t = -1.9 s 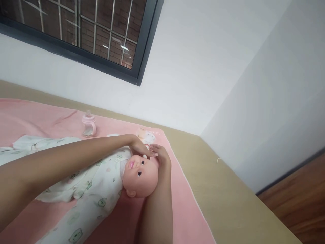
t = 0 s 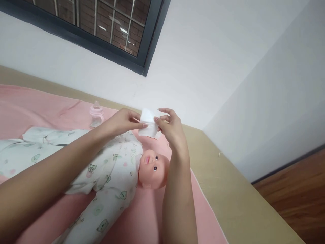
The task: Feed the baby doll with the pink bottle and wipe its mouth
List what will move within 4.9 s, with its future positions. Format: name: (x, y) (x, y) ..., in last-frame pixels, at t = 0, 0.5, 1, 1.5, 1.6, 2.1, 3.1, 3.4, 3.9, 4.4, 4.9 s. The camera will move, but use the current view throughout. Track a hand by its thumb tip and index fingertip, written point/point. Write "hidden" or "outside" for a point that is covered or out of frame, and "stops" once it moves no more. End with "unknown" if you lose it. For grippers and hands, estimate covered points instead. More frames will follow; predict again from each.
white wipe: (149, 123) (146, 135) (142, 148) (138, 161) (138, 162) (137, 160) (141, 153) (144, 155) (144, 156) (143, 155) (140, 162)
right hand: (155, 118)/(159, 111) (164, 127)/(164, 124) (158, 140)/(155, 139) stops

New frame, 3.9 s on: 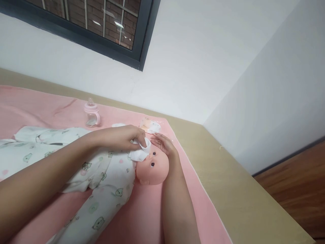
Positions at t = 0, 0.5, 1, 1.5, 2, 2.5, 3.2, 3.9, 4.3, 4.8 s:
white wipe: (140, 152) (139, 151) (137, 158) (135, 155) (138, 149) (143, 153) (138, 134) (133, 130) (153, 131) (151, 140)
left hand: (141, 148)/(143, 154) (139, 147)/(142, 152) (140, 158)/(141, 156) (140, 154)/(140, 152) (141, 149)/(143, 148) (145, 152)/(147, 154) (138, 135)/(144, 139) (130, 124)/(134, 124) (131, 119)/(133, 115) (131, 115)/(131, 113)
right hand: (156, 135)/(155, 134) (156, 135)/(155, 135) (156, 135)/(156, 136) (156, 136)/(156, 136) (156, 135)/(156, 136) (156, 135)/(155, 135) (161, 129)/(158, 129) (139, 130)/(133, 132) (157, 131)/(154, 128) (155, 144)/(154, 140)

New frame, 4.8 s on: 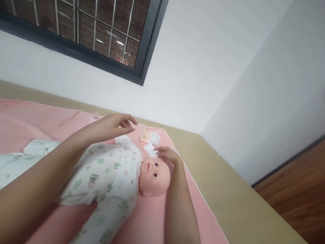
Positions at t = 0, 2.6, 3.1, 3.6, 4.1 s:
pink baby bottle: (95, 119) (96, 126) (94, 126) (95, 126) (118, 117)
clear bottle cap: hidden (170, 150) (170, 150) (169, 150) (174, 134)
left hand: (137, 129)/(135, 127) (99, 128)/(96, 118) (97, 129)/(92, 120) (98, 130)/(94, 122) (121, 123)/(119, 113)
right hand: (156, 154)/(154, 150) (169, 147)/(169, 147) (169, 148)/(169, 147) (167, 152)/(169, 147) (170, 133)/(175, 129)

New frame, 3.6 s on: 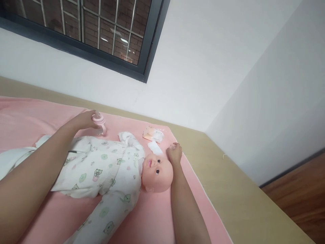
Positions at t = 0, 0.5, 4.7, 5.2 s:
pink baby bottle: (99, 123) (120, 114) hidden hidden
clear bottle cap: (172, 147) (177, 131) (181, 138) (181, 138)
left hand: (102, 127)/(99, 119) (124, 120)/(122, 110) unknown
right hand: (170, 149)/(173, 144) (172, 130)/(178, 126) (177, 140)/(185, 132) (176, 142)/(184, 133)

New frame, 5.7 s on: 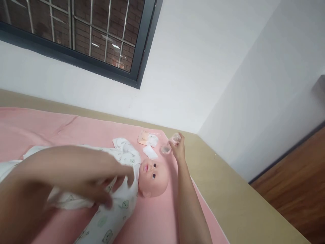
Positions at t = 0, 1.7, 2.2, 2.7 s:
clear bottle cap: (176, 139) (163, 150) stops
left hand: (113, 192)/(122, 185) (95, 132)/(93, 127) (95, 135)/(88, 130) unknown
right hand: (170, 140)/(179, 132) (161, 153)/(167, 144) (161, 150)/(168, 145) (162, 149)/(168, 145)

